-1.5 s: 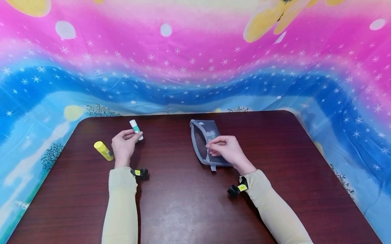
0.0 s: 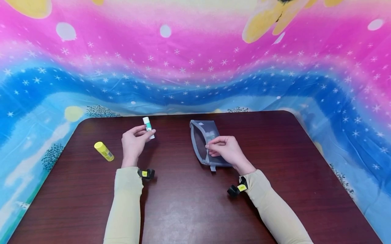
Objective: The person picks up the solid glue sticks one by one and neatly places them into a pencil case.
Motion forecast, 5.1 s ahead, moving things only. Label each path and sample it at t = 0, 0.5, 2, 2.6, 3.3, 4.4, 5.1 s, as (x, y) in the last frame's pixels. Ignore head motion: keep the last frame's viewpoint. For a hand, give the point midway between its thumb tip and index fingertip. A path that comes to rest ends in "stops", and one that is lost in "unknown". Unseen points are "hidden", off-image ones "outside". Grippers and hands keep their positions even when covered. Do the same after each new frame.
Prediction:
white and green glue stick: (148, 127) (153, 128) (165, 131) (171, 132) (178, 135) (185, 139) (186, 140)
left hand: (152, 128) (156, 128) (169, 131) (174, 133) (181, 135) (188, 140) (190, 140)

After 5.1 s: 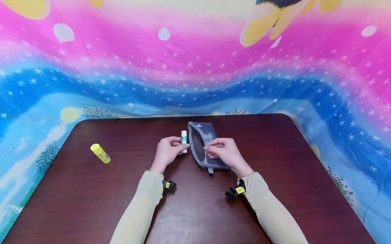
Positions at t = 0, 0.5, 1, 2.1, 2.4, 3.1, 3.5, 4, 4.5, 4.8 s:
white and green glue stick: (184, 142) (189, 140) (196, 143) (204, 142) stops
left hand: (187, 142) (193, 141) (195, 142) (184, 138) (180, 136) (171, 134) (164, 133) (143, 125) (123, 122) (108, 122)

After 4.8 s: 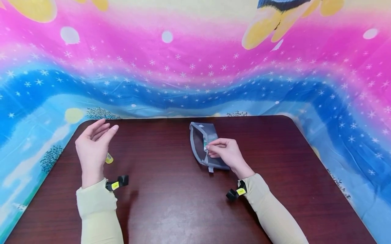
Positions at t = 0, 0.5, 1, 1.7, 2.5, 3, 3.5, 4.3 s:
yellow glue stick: (108, 157) (108, 157) (108, 157) (103, 154) (105, 153) (107, 152) (107, 151) (109, 147)
left hand: (112, 123) (94, 127) (96, 135) (104, 146) (109, 152) (110, 150) (110, 149) (109, 146)

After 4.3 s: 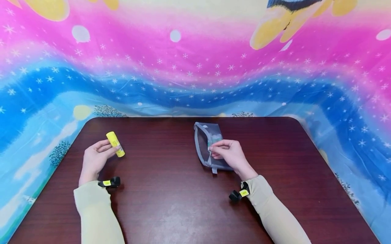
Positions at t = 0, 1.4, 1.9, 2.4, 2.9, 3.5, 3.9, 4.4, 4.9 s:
yellow glue stick: (115, 144) (128, 142) (135, 141) (143, 139) (150, 140) (151, 140) (152, 140) (158, 141) (164, 143)
left hand: (115, 144) (129, 140) (136, 139) (146, 137) (152, 138) (154, 138) (155, 138) (161, 139) (167, 141)

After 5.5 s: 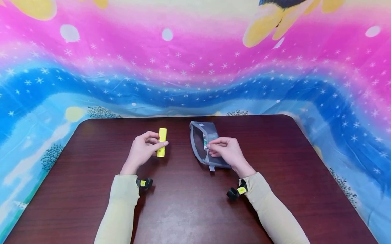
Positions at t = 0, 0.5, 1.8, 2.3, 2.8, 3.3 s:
yellow glue stick: (162, 142) (165, 142) (183, 139) (188, 140) (191, 140) (202, 143)
left hand: (165, 141) (168, 140) (186, 137) (191, 139) (194, 139) (196, 138)

